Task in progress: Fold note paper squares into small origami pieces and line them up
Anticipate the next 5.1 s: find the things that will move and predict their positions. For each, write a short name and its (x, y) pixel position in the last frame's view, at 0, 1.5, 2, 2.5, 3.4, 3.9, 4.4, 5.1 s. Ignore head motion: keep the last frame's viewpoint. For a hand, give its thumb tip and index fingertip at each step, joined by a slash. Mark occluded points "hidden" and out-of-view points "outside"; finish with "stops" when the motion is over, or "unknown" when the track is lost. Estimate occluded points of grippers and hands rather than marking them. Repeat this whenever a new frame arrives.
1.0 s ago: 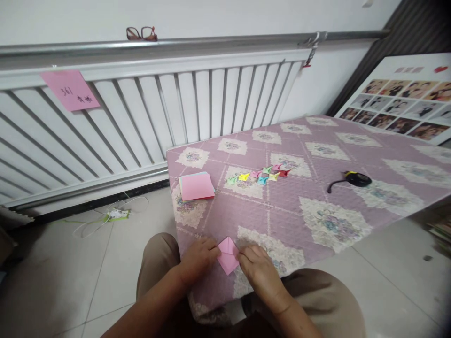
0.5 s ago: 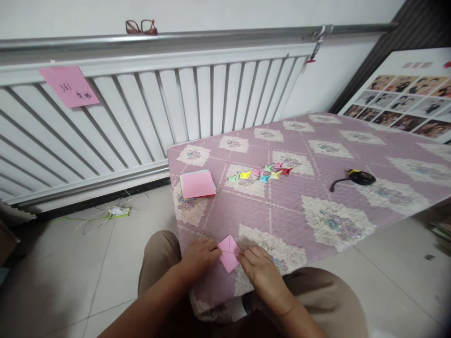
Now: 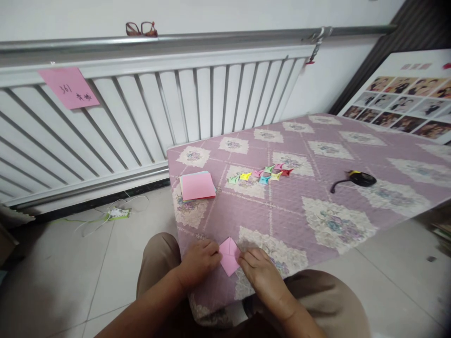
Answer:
left hand: (219, 258)/(217, 260) (216, 262)/(223, 253) (205, 256)/(212, 246) (222, 272)/(231, 261) (224, 274)/(232, 263) (223, 273)/(232, 261) (217, 266)/(228, 250) (218, 269)/(231, 256)
right hand: (238, 262)/(237, 262) (231, 274)/(225, 259) (231, 273)/(225, 258) (246, 276)/(239, 262) (236, 246)/(234, 246) (237, 252)/(233, 245) (238, 254)/(236, 257) (241, 262)/(235, 259)

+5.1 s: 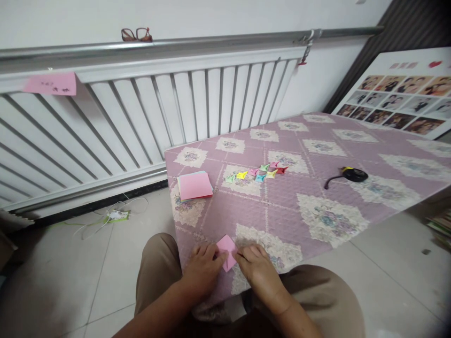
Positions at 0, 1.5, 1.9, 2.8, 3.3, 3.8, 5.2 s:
left hand: (216, 266)/(228, 253) (221, 278)/(230, 263) (219, 281)/(229, 268) (215, 252)/(218, 244) (217, 252)/(217, 249) (216, 246)/(220, 246) (213, 258)/(212, 263)
right hand: (238, 258)/(232, 256) (239, 272)/(227, 258) (247, 271)/(239, 259) (236, 254)/(239, 250) (236, 254)/(236, 251) (234, 249)/(234, 251) (234, 259)/(235, 263)

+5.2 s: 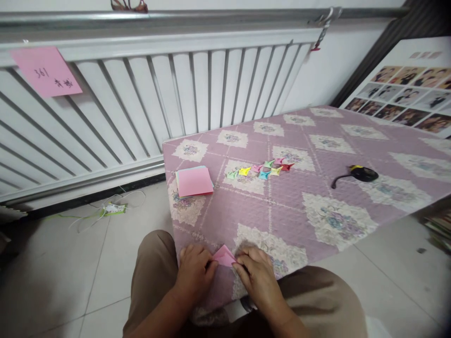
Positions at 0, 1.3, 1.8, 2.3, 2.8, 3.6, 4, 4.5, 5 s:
left hand: (213, 260)/(211, 265) (216, 255)/(210, 260) (215, 255)/(210, 259) (215, 254)/(210, 256) (219, 257)/(218, 257) (219, 259)/(222, 259) (215, 256)/(219, 252) (206, 256)/(210, 253) (210, 276)/(217, 264)
right hand: (235, 263)/(236, 266) (235, 257)/(241, 267) (234, 257)/(241, 268) (235, 258)/(241, 268) (236, 259)/(241, 266) (234, 272)/(222, 261) (230, 274)/(221, 263) stops

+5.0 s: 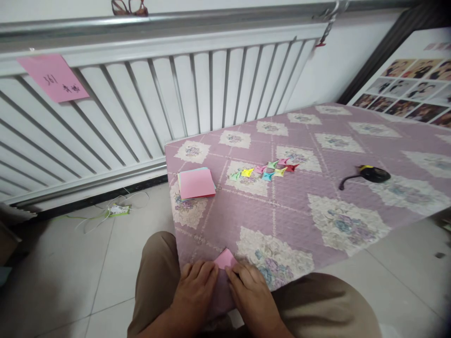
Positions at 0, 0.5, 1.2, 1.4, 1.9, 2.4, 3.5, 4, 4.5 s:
left hand: (212, 281)/(219, 268) (219, 285)/(226, 266) (223, 286)/(227, 266) (222, 286)/(227, 268) (216, 283)/(225, 265) (212, 269)/(220, 263) (212, 259)/(219, 253) (220, 261)/(226, 257) (224, 267)/(222, 263)
right hand: (232, 279)/(224, 269) (241, 284)/(227, 272) (232, 282)/(220, 260) (231, 282)/(223, 252) (237, 272)/(230, 262) (229, 269)/(225, 263) (228, 258)/(226, 261) (230, 254)/(228, 262) (228, 261)/(232, 273)

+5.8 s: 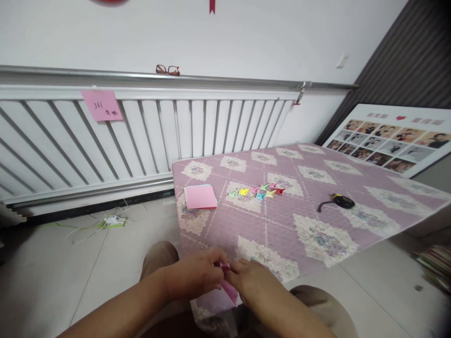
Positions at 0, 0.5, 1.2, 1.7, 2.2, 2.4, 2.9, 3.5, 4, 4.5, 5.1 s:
folded pink origami paper: (228, 284) (229, 271) (232, 266) (231, 264) (229, 264) (229, 267) (233, 272) (232, 267) (232, 263) (231, 266) (234, 268)
left hand: (218, 280)/(226, 279) (223, 283)/(227, 283) (228, 272)/(228, 254) (236, 266)/(233, 274) (237, 270)/(233, 277) (237, 274)/(233, 281) (234, 283)/(236, 286) (227, 276)/(229, 280) (227, 266)/(221, 275) (223, 271)/(222, 281) (223, 270)/(230, 268)
right hand: (232, 278)/(221, 279) (233, 283)/(226, 287) (235, 265)/(236, 274) (236, 258)/(238, 271) (236, 257)/(240, 271) (236, 257)/(241, 271) (236, 258)/(237, 268) (237, 255)/(237, 262) (238, 252)/(240, 262) (235, 253)/(238, 263) (235, 255)/(235, 261)

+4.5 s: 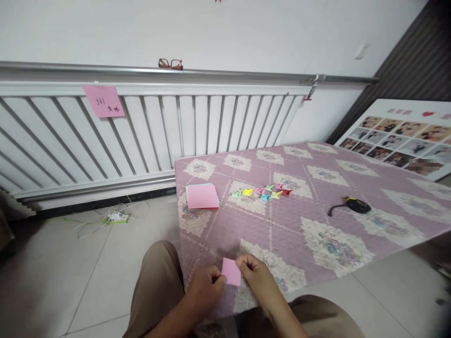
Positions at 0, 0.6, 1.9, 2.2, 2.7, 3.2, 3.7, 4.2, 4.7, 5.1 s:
left hand: (223, 276)/(222, 287) (223, 274)/(230, 272) (237, 304)/(239, 277) (235, 304)/(239, 277) (233, 302)/(238, 279) (228, 291)/(236, 278) (227, 266)/(232, 263) (229, 266)/(229, 265) (230, 265)/(229, 267) (228, 265)/(226, 270)
right hand: (236, 257)/(239, 268) (236, 259)/(236, 265) (234, 302)/(226, 264) (237, 303)/(233, 268) (240, 303)/(234, 274) (242, 270)/(239, 266) (243, 269)/(239, 267) (244, 270)/(242, 272) (242, 270)/(240, 273) (241, 271)/(241, 277)

